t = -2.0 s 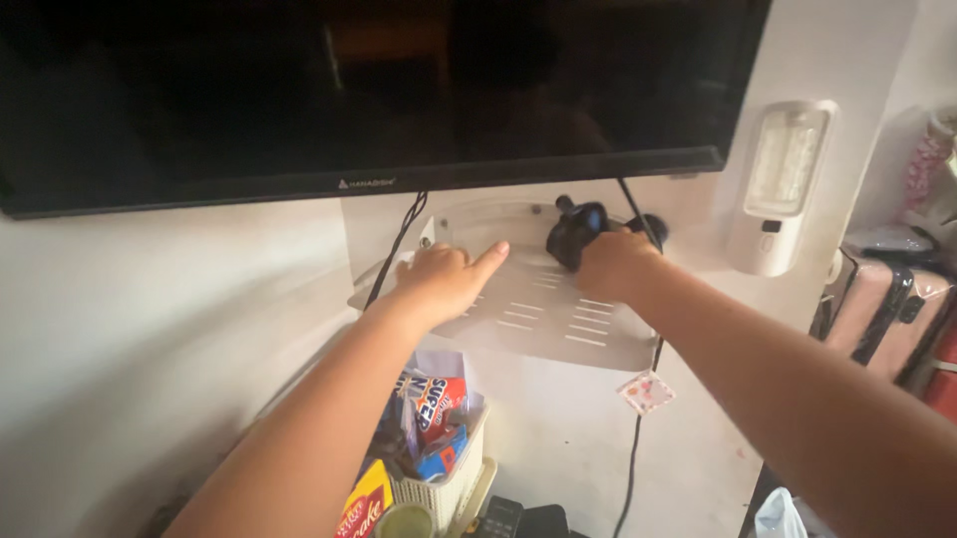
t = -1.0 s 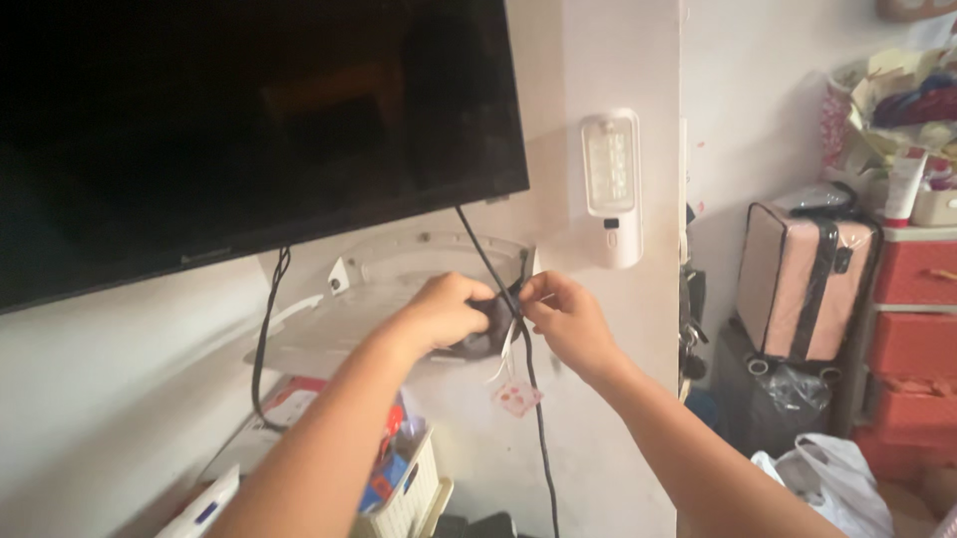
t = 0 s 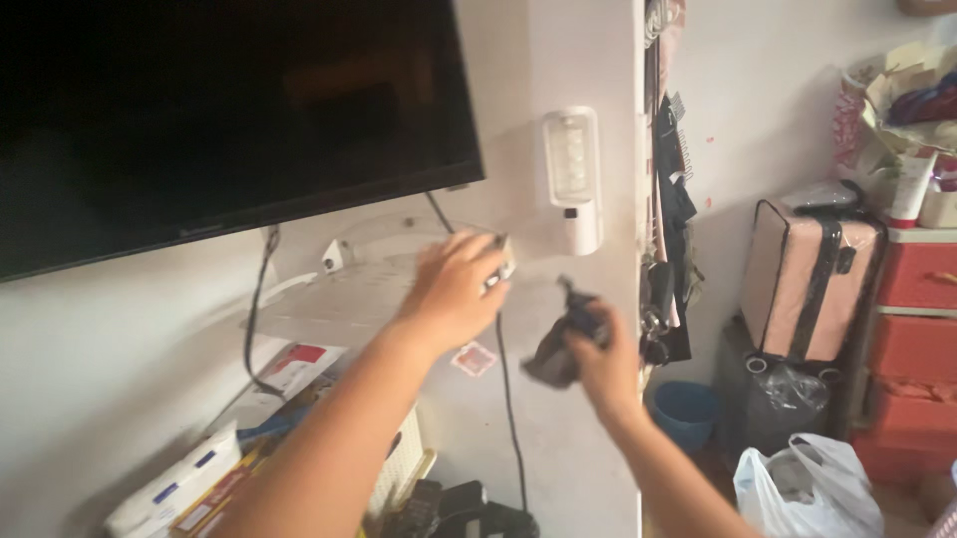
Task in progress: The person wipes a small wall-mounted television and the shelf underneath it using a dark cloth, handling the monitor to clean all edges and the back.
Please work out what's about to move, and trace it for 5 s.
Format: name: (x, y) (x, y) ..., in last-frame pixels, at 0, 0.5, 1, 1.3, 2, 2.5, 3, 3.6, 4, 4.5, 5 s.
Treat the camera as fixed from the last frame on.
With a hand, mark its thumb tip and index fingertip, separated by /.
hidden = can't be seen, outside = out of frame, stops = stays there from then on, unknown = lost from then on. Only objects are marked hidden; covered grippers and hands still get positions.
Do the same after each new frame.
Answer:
dark gray cloth: (565, 341) (546, 328) (474, 238) (484, 239) (539, 242) (538, 276) (521, 272) (509, 279) (532, 319) (514, 312) (530, 287)
long black power cord: (505, 381) (504, 376) (506, 381) (512, 388) (514, 389) (516, 392) (514, 392) (510, 394) (508, 399) stops
left hand: (506, 284)/(508, 258) (480, 289)/(471, 297) (475, 297)/(467, 298) (480, 297)/(469, 298) (487, 301)/(475, 297) stops
right hand: (566, 335)/(581, 308) (543, 327)/(536, 294) (471, 258)/(476, 256) (490, 262)/(495, 260) (545, 265)/(553, 250) (529, 294)/(538, 267) (525, 287)/(527, 259) (505, 290)/(501, 275) (509, 295)/(502, 278) (509, 283)/(498, 272) (534, 286)/(539, 259)

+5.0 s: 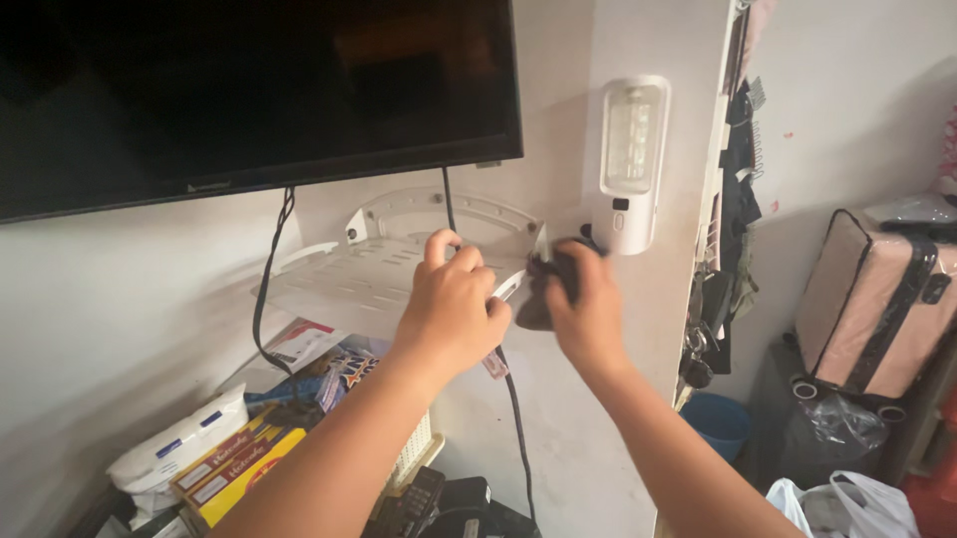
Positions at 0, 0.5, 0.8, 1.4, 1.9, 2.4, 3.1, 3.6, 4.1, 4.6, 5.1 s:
dark gray cloth: (550, 284) (556, 249) (558, 293) (559, 270) (535, 281) (580, 263) (458, 287) (453, 275) (382, 233) (508, 288) (459, 273)
long black power cord: (516, 411) (531, 398) (534, 397) (539, 400) (539, 423) (308, 310) stops
white slotted folding shelf: (381, 278) (391, 279) (391, 279) (392, 279) (384, 283) (379, 283) (403, 228) (369, 233) (402, 230) (407, 225) (418, 229)
left hand: (495, 299)/(484, 295) (497, 302)/(486, 301) (498, 304)/(485, 303) (494, 301)/(483, 301) (483, 282)/(485, 270) (384, 337)/(393, 318) (403, 209)/(402, 203) (342, 282)/(364, 249) (325, 308)/(326, 245) (345, 289)/(373, 240) (331, 282)/(372, 240)
right hand: (555, 284)/(563, 253) (534, 289)/(543, 240) (543, 327)/(553, 278) (551, 295)/(553, 248) (531, 333)/(523, 275) (596, 301)/(562, 263) (472, 327)/(443, 288) (484, 288)/(488, 265) (389, 241)/(384, 233) (522, 287)/(543, 286) (428, 270)/(494, 271)

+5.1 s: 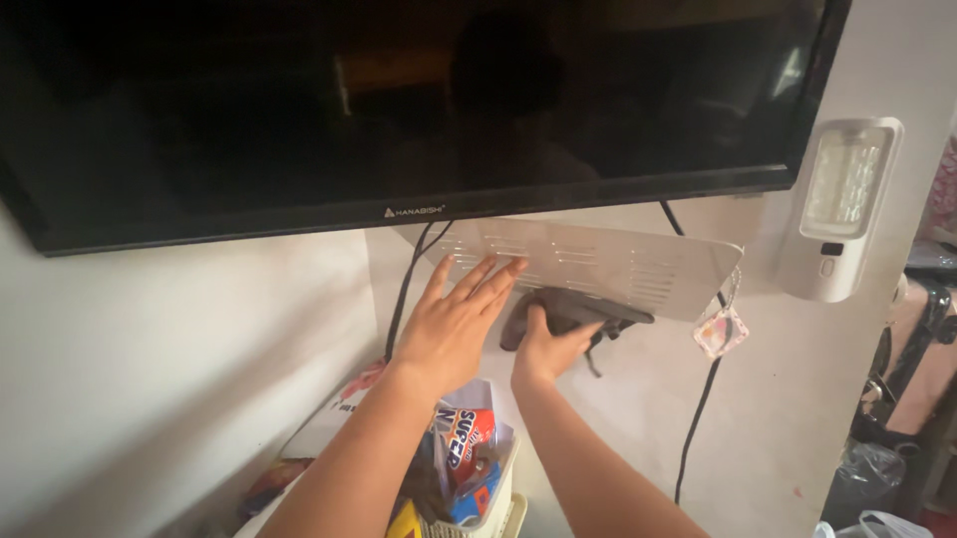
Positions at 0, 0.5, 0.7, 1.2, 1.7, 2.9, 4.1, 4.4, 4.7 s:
dark gray cloth: (568, 311) (523, 320) (507, 335) (509, 331) (607, 308) (594, 333) (549, 310) (564, 295) (422, 310)
white slotted folding shelf: (568, 266) (575, 266) (574, 259) (565, 265) (548, 257) (505, 294) (490, 307) (514, 322) (563, 337)
left hand: (461, 324)/(510, 277) (460, 323)/(503, 276) (461, 319)/(500, 275) (445, 317)/(501, 274) (443, 314)/(428, 257) (432, 339)/(439, 333) (424, 268)/(418, 297) (404, 256)/(402, 280) (373, 265)/(388, 297)
right hand: (536, 307)/(605, 309) (499, 359)/(539, 316) (510, 367)/(522, 327) (530, 342)/(523, 301) (594, 348)/(654, 298) (603, 351)/(611, 310) (573, 354)/(581, 350) (566, 342)/(577, 330) (398, 351)/(417, 337)

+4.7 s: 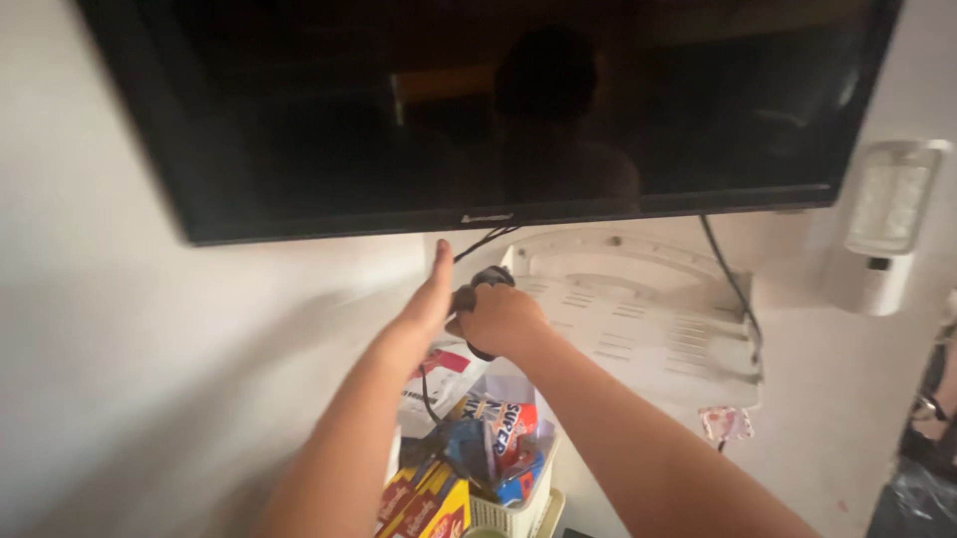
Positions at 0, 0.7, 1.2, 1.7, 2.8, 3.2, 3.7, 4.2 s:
dark gray cloth: (481, 290) (530, 263) (632, 273) (669, 285) (691, 312) (781, 295) (748, 266) (742, 275)
long black power cord: (752, 329) (752, 329) (752, 329) (752, 329) (752, 329) (752, 329) (752, 329) (801, 413)
white slotted folding shelf: (613, 326) (631, 314) (587, 319) (583, 318) (571, 303) (584, 297) (534, 280) (534, 280)
left hand: (442, 245)/(449, 278) (520, 230)/(519, 257) (553, 272)/(518, 299) (559, 277)/(519, 292) (603, 335)/(583, 336) (738, 368)/(714, 347) (656, 234)/(660, 219) (676, 246)/(677, 232)
right hand: (458, 326)/(475, 315) (502, 322)/(513, 294) (650, 302)/(661, 279) (696, 312)/(690, 295) (726, 365)/(701, 328) (807, 349)/(807, 305) (804, 220)/(791, 224) (737, 238)/(722, 220)

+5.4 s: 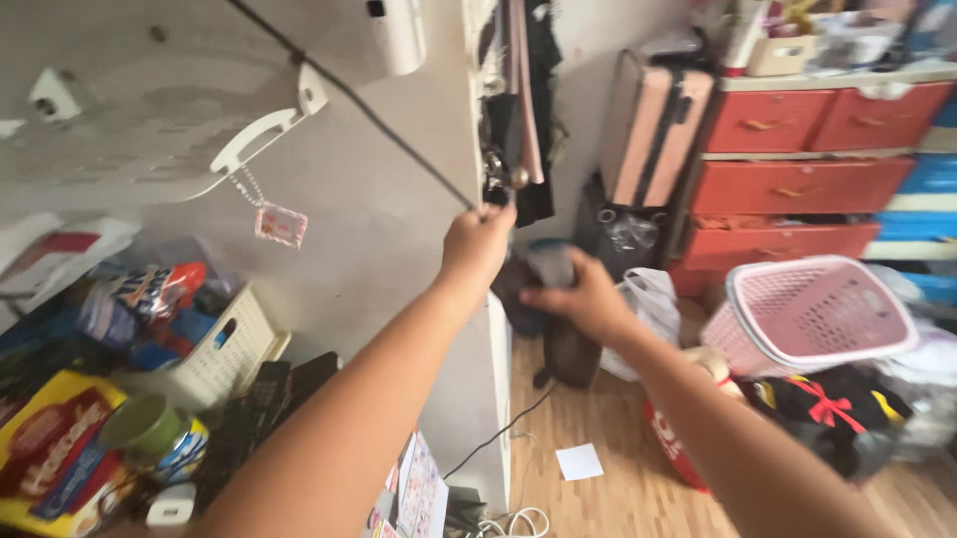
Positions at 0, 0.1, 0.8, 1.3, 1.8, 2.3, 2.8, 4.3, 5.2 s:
dark gray cloth: (547, 306) (566, 327) (789, 279) (808, 269) (706, 211) (646, 237) (665, 254) (561, 300) (508, 226)
long black power cord: (434, 172) (461, 199) (676, 232) (631, 201) (535, 181) (501, 229) (513, 212) (412, 285) (329, 151)
left hand: (513, 208)/(508, 225) (523, 231)/(521, 248) (633, 174)/(637, 204) (577, 155)/(598, 178) (608, 157)/(630, 188) (584, 200)/(609, 223) (487, 243)/(488, 255) (468, 243)/(496, 264) (468, 186)/(467, 185)
right hand: (527, 298)/(534, 264) (548, 315)/(556, 285) (770, 293)/(790, 269) (792, 282)/(816, 246) (702, 225)/(718, 184) (636, 256)/(650, 209) (654, 255)/(675, 224) (552, 320)/(556, 288) (498, 209)/(499, 204)

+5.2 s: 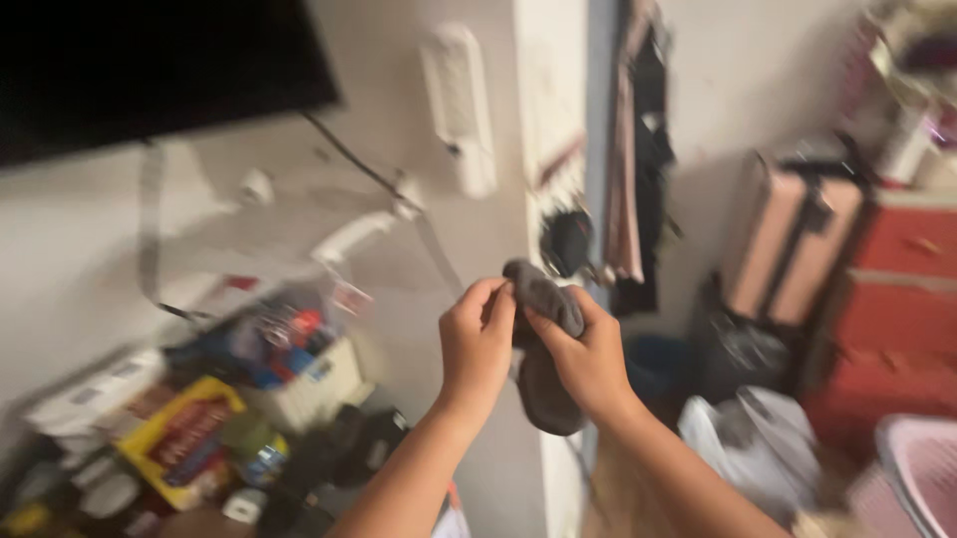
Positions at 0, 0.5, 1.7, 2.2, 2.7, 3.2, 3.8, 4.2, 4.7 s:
dark gray cloth: (543, 329) (378, 34) outside outside outside outside outside outside outside
black flat-screen television: (149, 60) outside outside outside outside outside outside outside outside
left hand: (510, 289)/(513, 287) (282, 27)/outside outside outside outside outside outside outside outside
right hand: (533, 313)/(538, 307) outside outside outside outside outside outside outside outside

